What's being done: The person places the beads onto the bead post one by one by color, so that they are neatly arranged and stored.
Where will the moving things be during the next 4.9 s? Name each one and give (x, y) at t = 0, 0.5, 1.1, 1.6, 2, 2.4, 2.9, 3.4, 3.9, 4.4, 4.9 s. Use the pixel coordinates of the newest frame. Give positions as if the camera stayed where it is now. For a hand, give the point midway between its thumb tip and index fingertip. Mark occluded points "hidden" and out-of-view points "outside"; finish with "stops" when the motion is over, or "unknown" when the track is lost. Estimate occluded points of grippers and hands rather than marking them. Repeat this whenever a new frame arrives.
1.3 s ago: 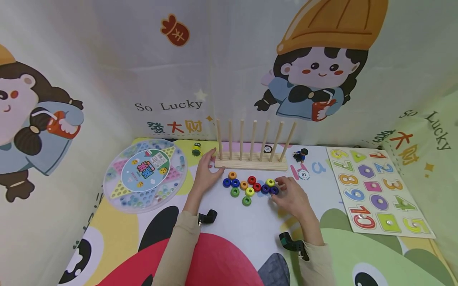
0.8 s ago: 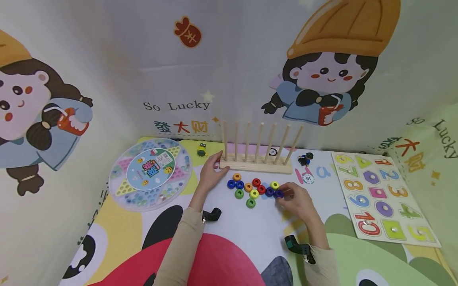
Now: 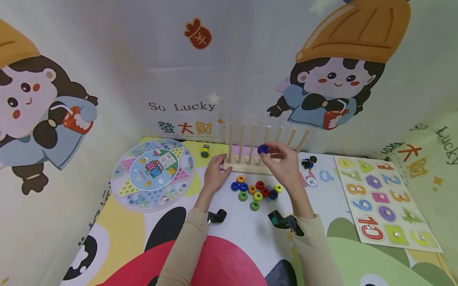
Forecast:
purple bead: (263, 149) (240, 125) (234, 122) (234, 122) (229, 161) stops
right hand: (263, 151) (239, 126) (232, 121) (232, 122) (235, 123) (251, 138) (265, 154) (273, 165) (274, 180) (274, 193) (273, 197)

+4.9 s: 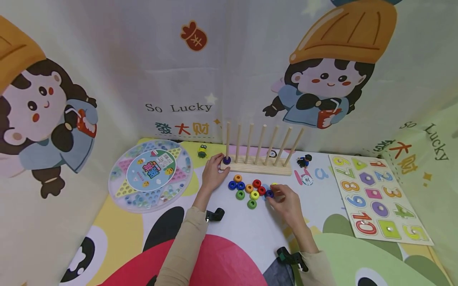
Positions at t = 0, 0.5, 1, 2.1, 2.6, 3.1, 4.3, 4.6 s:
purple bead: (269, 194) (268, 194) (266, 184) (236, 152) (232, 128) (231, 121) (227, 158) (227, 158)
right hand: (269, 195) (269, 196) (267, 185) (235, 152) (230, 128) (227, 120) (264, 161) (271, 177)

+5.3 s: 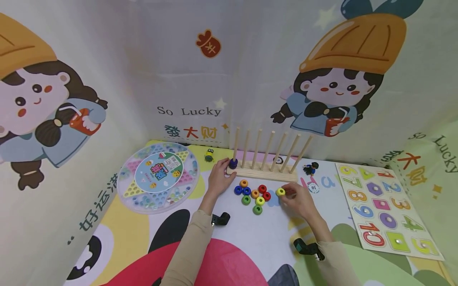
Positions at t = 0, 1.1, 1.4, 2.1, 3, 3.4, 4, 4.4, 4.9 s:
yellow bead: (281, 192) (261, 147) (256, 136) (251, 127) (243, 167) stops
right hand: (282, 195) (262, 148) (256, 137) (250, 128) (261, 137) (270, 150) (270, 174) (264, 191) (261, 202)

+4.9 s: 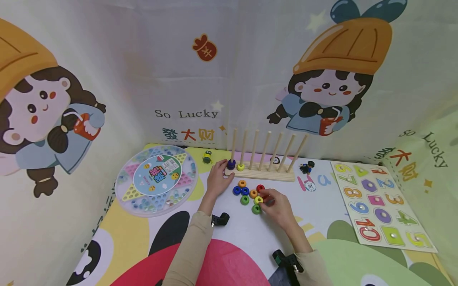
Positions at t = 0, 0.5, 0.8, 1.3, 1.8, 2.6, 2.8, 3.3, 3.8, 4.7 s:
yellow bead: (258, 200) (258, 200) (258, 192) (254, 174) (249, 158) (249, 132) (250, 128) (248, 128) (241, 164) (241, 164)
right hand: (259, 201) (258, 201) (258, 193) (253, 175) (249, 158) (249, 132) (249, 127) (247, 127) (255, 140) (260, 190)

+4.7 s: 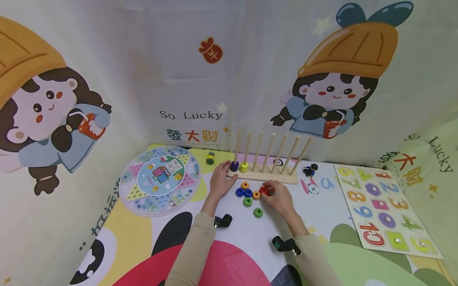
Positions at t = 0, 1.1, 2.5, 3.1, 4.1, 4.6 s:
red bead: (263, 191) (266, 147) (253, 170) stops
right hand: (263, 192) (266, 147) (265, 134) (271, 150) (271, 192) (269, 200)

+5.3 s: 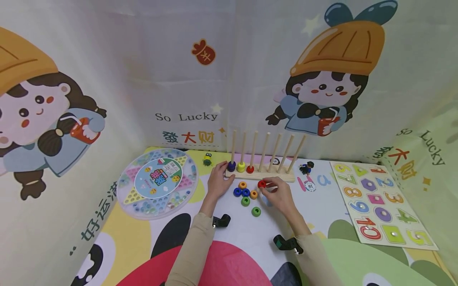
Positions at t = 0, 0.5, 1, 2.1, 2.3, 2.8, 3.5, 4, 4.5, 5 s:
red bead: (262, 184) (257, 173) (256, 161) (257, 130) (251, 164) stops
orange bead: (254, 194) (254, 194) (254, 194) (254, 194) (254, 194) (254, 194) (254, 194) (254, 194) (254, 195) (260, 182)
right hand: (262, 186) (257, 175) (256, 162) (257, 130) (258, 130) (264, 145) (261, 175) (256, 191) (254, 196) (260, 184)

